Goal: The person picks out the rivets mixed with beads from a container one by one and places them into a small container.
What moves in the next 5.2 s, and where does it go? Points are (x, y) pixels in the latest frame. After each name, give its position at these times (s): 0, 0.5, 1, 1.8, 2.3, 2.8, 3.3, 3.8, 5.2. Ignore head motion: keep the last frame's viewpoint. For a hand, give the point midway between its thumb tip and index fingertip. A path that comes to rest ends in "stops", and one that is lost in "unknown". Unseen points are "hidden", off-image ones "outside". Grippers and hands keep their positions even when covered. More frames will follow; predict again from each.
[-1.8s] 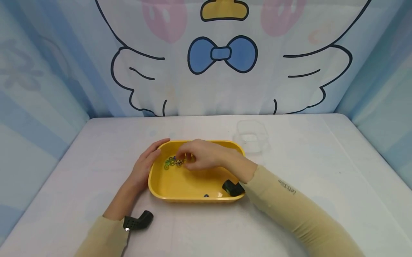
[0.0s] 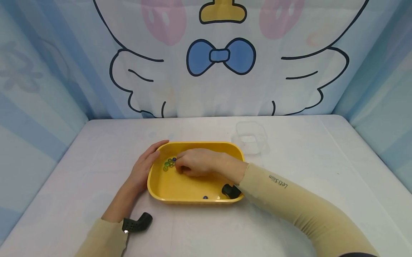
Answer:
small metal rivet: hidden hidden hidden hidden (180, 162) (184, 158) (188, 153) (192, 148) (209, 131)
right hand: (183, 173) (185, 172) (186, 170) (187, 170) (188, 164) (191, 159) (191, 156) (194, 150) (213, 132)

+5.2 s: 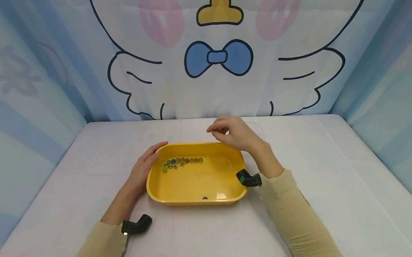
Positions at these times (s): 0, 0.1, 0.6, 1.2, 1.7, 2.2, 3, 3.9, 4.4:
small metal rivet: (208, 132) (211, 131) (225, 129) (236, 124) hidden hidden hidden hidden hidden
right hand: (212, 133) (215, 132) (229, 129) (240, 126) (247, 128) (249, 128) (239, 126) (218, 132) (209, 139)

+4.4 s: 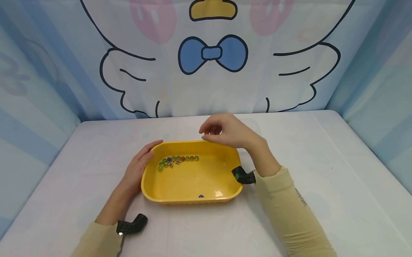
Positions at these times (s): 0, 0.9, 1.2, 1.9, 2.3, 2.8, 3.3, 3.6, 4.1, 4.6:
right hand: (204, 136) (184, 150) (183, 152) (179, 162) (179, 163) (178, 166) (179, 168) (180, 168) (179, 168) (180, 165)

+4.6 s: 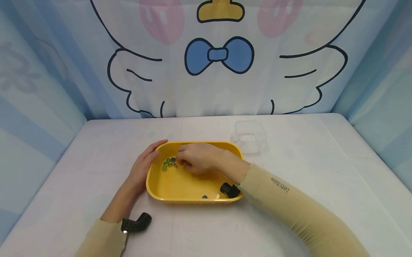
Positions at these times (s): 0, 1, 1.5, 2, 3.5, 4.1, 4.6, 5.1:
small metal rivet: hidden hidden hidden (192, 142) (218, 123) (230, 122) (240, 123) (243, 125)
right hand: (184, 165) (187, 156) (191, 148) (194, 142) (220, 124) (232, 123) (242, 123) (245, 125)

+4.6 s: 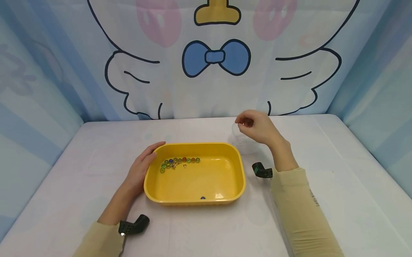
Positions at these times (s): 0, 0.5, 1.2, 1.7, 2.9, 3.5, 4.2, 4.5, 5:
right hand: (240, 125) (242, 127) (242, 126) (239, 124) (213, 128) (201, 135) (189, 147) (187, 155) (184, 160)

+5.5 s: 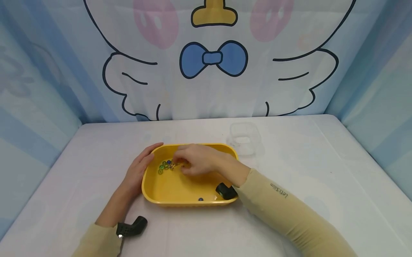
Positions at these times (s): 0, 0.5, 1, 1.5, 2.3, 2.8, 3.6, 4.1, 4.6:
small metal rivet: hidden hidden hidden hidden hidden (177, 166) (178, 161) (181, 155) (182, 151)
right hand: (180, 166) (181, 167) (182, 171) (183, 171) (182, 170) (180, 168) (181, 162) (183, 156) (185, 152)

